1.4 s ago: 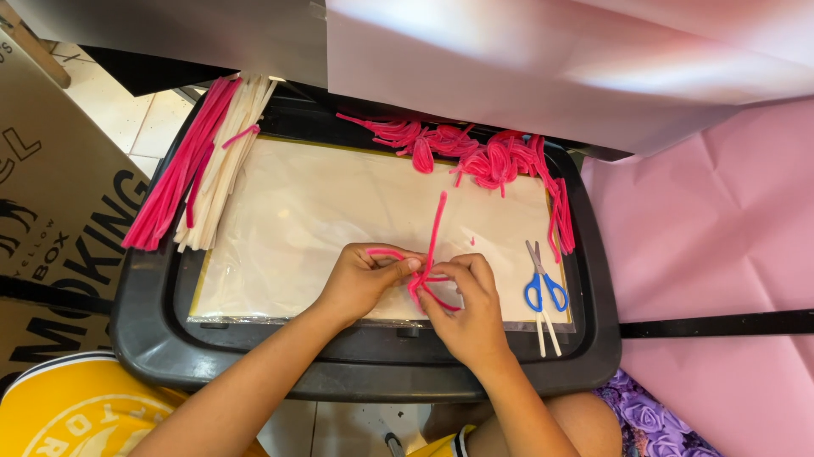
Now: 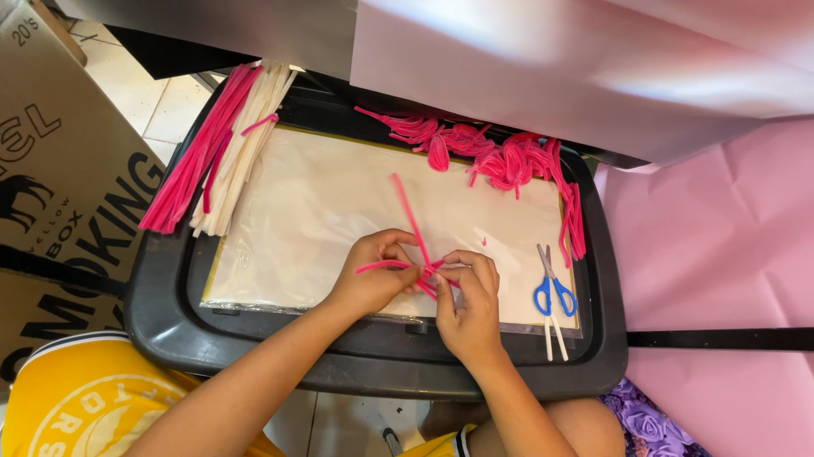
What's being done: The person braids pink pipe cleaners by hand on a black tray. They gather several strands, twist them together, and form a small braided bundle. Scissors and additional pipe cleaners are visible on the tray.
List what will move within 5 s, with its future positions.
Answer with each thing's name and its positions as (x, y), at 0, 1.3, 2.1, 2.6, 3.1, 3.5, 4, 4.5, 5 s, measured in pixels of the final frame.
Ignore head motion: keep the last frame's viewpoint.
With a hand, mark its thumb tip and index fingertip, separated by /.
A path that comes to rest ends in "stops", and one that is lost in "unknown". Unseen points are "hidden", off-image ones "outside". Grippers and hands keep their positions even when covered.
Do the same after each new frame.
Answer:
twisted pink pipe cleaner bundle: (429, 270) (423, 283) (430, 273) (437, 269) (426, 268) (423, 262) (416, 270) (410, 274) (408, 277)
left hand: (420, 271)/(420, 248) (424, 255)/(426, 260) (425, 257)/(437, 241) (441, 269)/(445, 272) (436, 266)/(437, 265) (423, 252)/(424, 256) (405, 224)/(411, 224) (397, 213)/(405, 211) (394, 209)/(405, 215)
right hand: (439, 272)/(436, 277) (419, 294)/(430, 300) (436, 275)/(424, 304) (434, 279)/(422, 289) (430, 280)/(419, 307) (428, 276)/(426, 268) (418, 290)/(416, 294) (413, 294)/(412, 305) (409, 295)/(409, 305)

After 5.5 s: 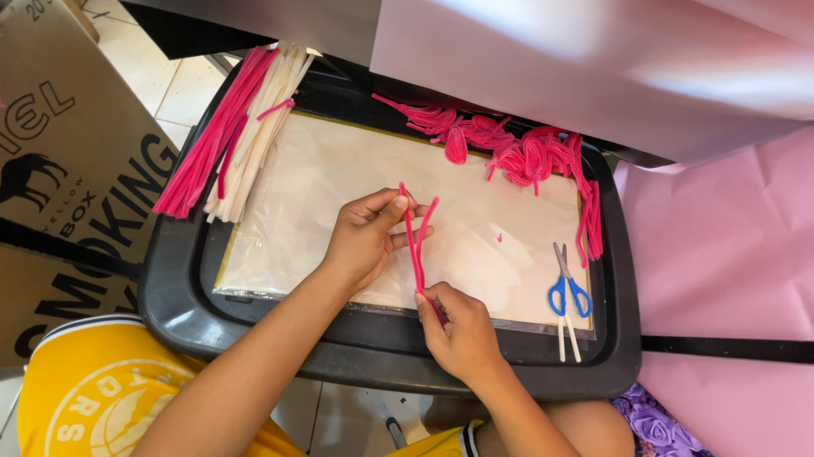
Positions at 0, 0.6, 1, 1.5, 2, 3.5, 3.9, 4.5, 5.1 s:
twisted pink pipe cleaner bundle: (420, 279) (415, 281) (456, 261) (454, 264) (455, 278) (454, 267) (446, 270) (441, 267) (464, 244)
left hand: (406, 200)/(416, 207) (403, 199)/(412, 202) (420, 218)/(425, 209) (451, 271)/(453, 259) (457, 277)/(455, 279) (456, 264)/(458, 265) (455, 262)/(457, 262) (451, 258)/(450, 248) (444, 262)/(455, 269)
right hand: (420, 299)/(423, 309) (417, 301)/(421, 312) (457, 273)/(452, 288) (452, 273)/(450, 282) (460, 289)/(449, 296) (456, 272)/(452, 290) (434, 283)/(432, 287) (429, 276)/(431, 290) (449, 248)/(448, 251)

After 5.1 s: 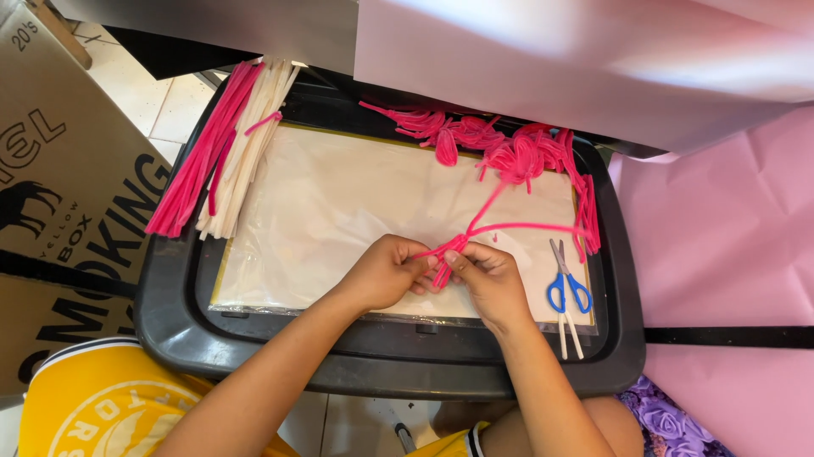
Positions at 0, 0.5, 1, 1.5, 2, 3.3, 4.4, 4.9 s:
twisted pink pipe cleaner bundle: (455, 244) (457, 245) (454, 252) (453, 256) (451, 256) stops
left hand: (436, 263)/(447, 270) (432, 262)/(439, 258) (437, 275)/(446, 272) (445, 276)/(457, 294) (447, 271)/(457, 291) (435, 278)/(444, 297) stops
right hand: (441, 249)/(439, 253) (444, 253)/(445, 260) (437, 257)/(444, 270) (439, 269)/(444, 278) (443, 256)/(443, 266) (646, 431)/(661, 456) (651, 452)/(648, 456) unknown

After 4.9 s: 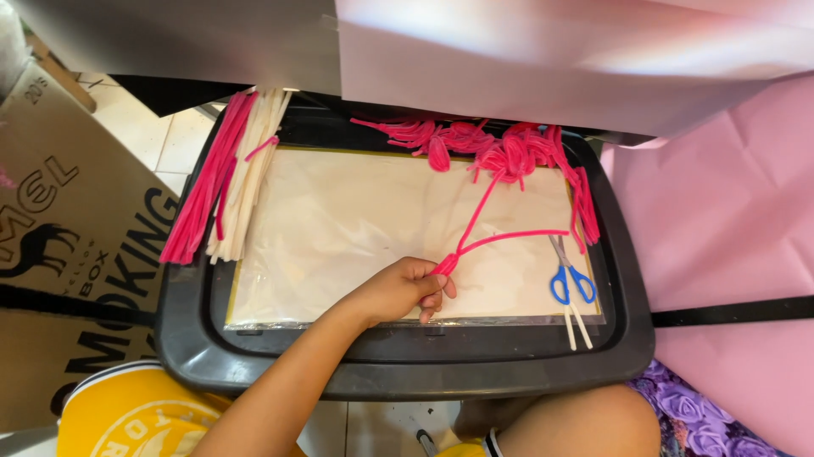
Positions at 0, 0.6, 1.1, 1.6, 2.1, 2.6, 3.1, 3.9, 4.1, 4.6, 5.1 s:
twisted pink pipe cleaner bundle: (449, 263) (444, 257) (444, 254) (447, 260) (444, 259) (446, 269) (443, 272) (417, 242) (417, 243) (428, 246) (432, 235)
left hand: (444, 281)/(455, 299) (438, 270)/(449, 288) (441, 268)/(449, 286) (444, 274)/(453, 293) (440, 274)/(446, 294) (450, 278)/(450, 307) (456, 286)/(458, 308) (428, 251)/(436, 263) (429, 252)/(439, 264) (435, 259)/(452, 268) (433, 253)/(441, 252)

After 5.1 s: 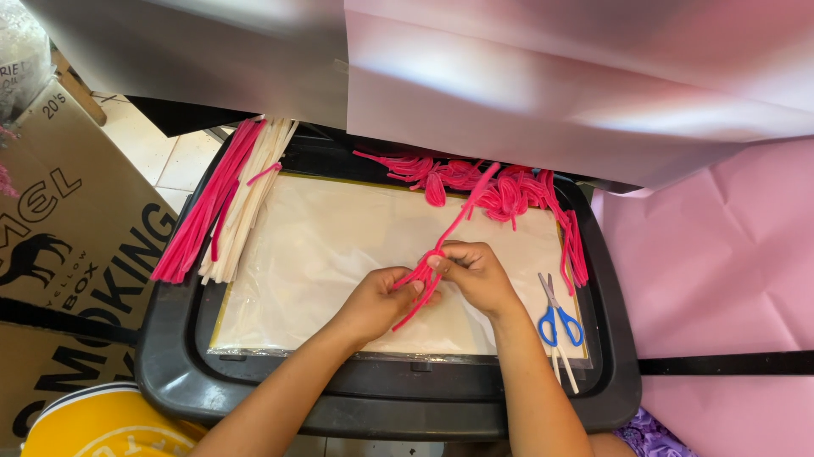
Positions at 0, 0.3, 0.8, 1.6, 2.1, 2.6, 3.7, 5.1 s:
twisted pink pipe cleaner bundle: (426, 267) (433, 263) (437, 260) (418, 275) (419, 277) (417, 280) (419, 273) (425, 292)
left hand: (427, 285)/(434, 284) (417, 284)/(417, 285) (412, 276)/(428, 289) (426, 273)/(435, 297) (426, 291)/(433, 305) (426, 292)/(434, 308) (419, 282)/(433, 293) (422, 305)/(441, 315)
right hand: (427, 261)/(428, 272) (435, 256)/(435, 267) (438, 254)/(439, 266) (413, 267)/(411, 277) (412, 287)/(411, 293) (420, 286)/(412, 298) (431, 300)/(426, 289) (427, 297)/(422, 294)

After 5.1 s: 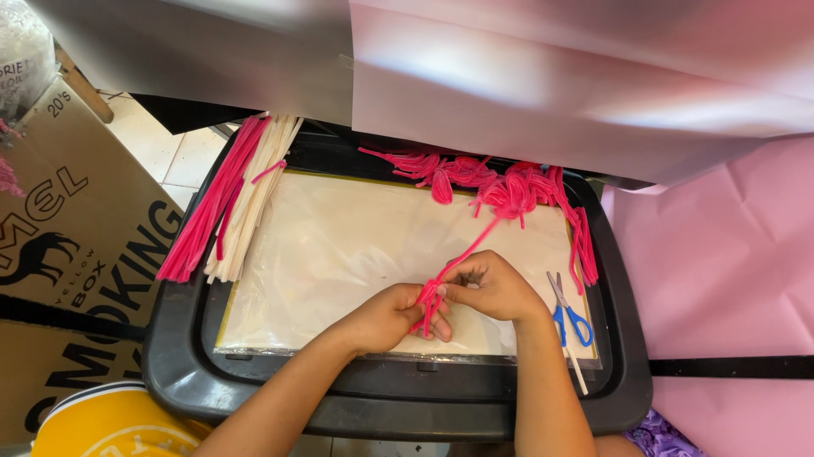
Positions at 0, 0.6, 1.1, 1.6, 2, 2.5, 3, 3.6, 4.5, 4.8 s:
twisted pink pipe cleaner bundle: (431, 292) (435, 285) (436, 283) (442, 279) (447, 284) (437, 292) (431, 290) stops
left hand: (428, 305)/(447, 315) (433, 298)/(445, 289) (425, 300)/(435, 293) (433, 295)/(443, 294) (437, 305)/(458, 299) (446, 308)/(452, 315) (445, 294)/(446, 312) (437, 305)/(446, 308) (431, 309)/(436, 302) (437, 309)/(450, 309)
right hand: (434, 296)/(428, 293) (432, 283)/(429, 279) (437, 276)/(434, 272) (443, 270)/(438, 265) (442, 273)/(439, 268) (430, 290)/(429, 287) (427, 288)/(424, 284) (425, 286)/(425, 285) (434, 284)/(436, 281) (428, 292)/(430, 288)

